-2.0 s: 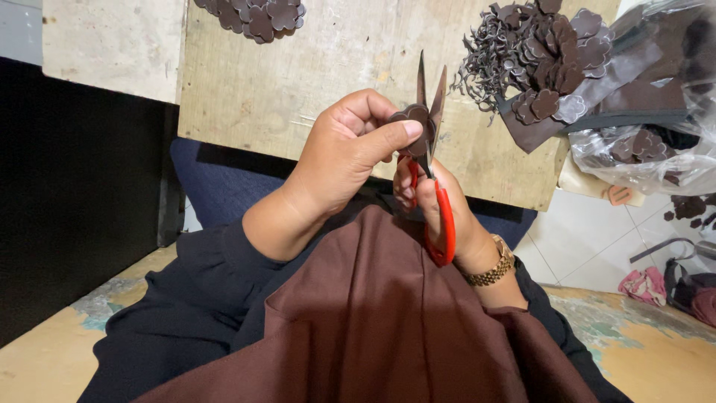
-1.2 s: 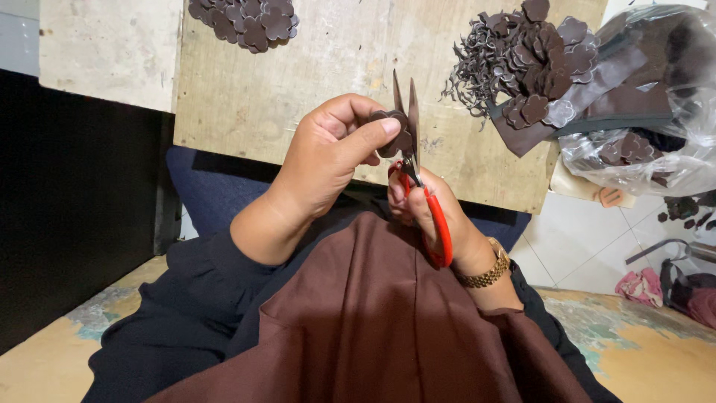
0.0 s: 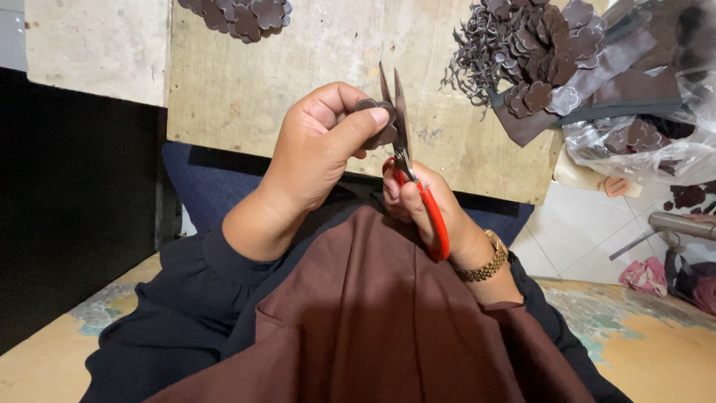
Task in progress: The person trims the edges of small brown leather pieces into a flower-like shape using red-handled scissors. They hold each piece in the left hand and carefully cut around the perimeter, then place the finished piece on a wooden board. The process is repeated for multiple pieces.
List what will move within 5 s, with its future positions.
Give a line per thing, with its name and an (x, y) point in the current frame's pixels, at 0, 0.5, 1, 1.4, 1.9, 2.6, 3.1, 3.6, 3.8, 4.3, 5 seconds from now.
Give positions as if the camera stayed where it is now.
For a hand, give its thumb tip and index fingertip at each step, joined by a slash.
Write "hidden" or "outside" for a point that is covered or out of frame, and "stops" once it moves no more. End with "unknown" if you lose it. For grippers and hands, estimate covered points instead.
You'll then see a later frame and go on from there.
brown leather flower piece: (377, 122) (366, 124) (367, 124) (364, 126) (356, 117) (357, 115) (363, 107) (377, 110) (376, 109) (373, 108) (381, 107)
left hand: (378, 111)/(377, 114) (372, 115)/(371, 119) (376, 115)/(373, 121) (373, 117)/(370, 121) (366, 114)/(362, 108) (370, 123)/(361, 103) (368, 116)/(359, 95) (387, 125)/(395, 124) (387, 125)/(395, 124) (381, 124)/(385, 127) (383, 125)/(381, 134)
right hand: (408, 187)/(391, 196) (408, 188)/(389, 200) (406, 186)/(387, 198) (402, 188)/(389, 201) (398, 188)/(387, 200) (401, 186)/(385, 200) (400, 183)/(386, 194) (405, 182)/(380, 183) (407, 181)/(388, 190) (407, 184)/(391, 193) (410, 197)/(372, 182)

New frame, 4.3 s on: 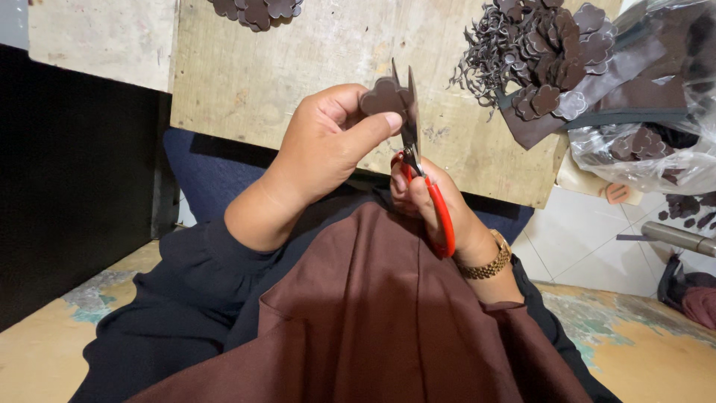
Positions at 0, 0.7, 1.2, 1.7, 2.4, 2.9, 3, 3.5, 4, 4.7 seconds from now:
brown leather flower piece: (386, 102) (394, 101) (392, 100) (389, 103) (394, 110) (398, 115) (399, 117) (407, 118) (403, 123) (404, 125)
right hand: (416, 180)/(398, 189) (419, 193)/(380, 178) (419, 182)/(395, 195) (417, 186)/(394, 197) (417, 184)/(393, 194) (421, 196)/(379, 167) (422, 196)/(378, 164) (432, 200)/(383, 164) (428, 197)/(380, 163) (419, 174)/(390, 181)

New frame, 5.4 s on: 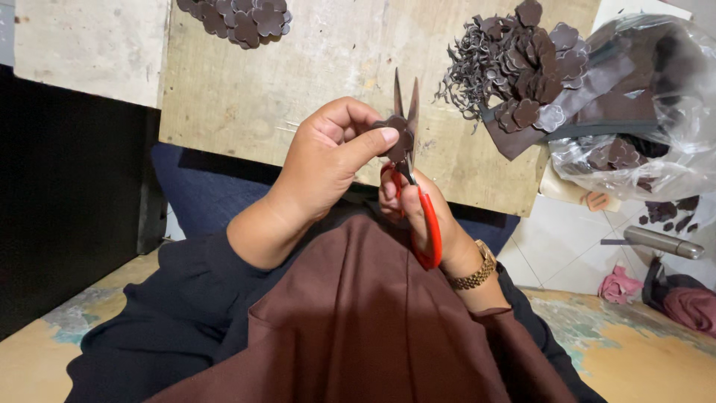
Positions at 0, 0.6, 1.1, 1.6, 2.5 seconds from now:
brown leather flower piece: (392, 139) (383, 137) (380, 133) (372, 121) (379, 120)
left hand: (388, 134)/(383, 130) (380, 130)/(378, 126) (378, 126)/(375, 122) (378, 121)/(376, 114) (387, 121)/(380, 128)

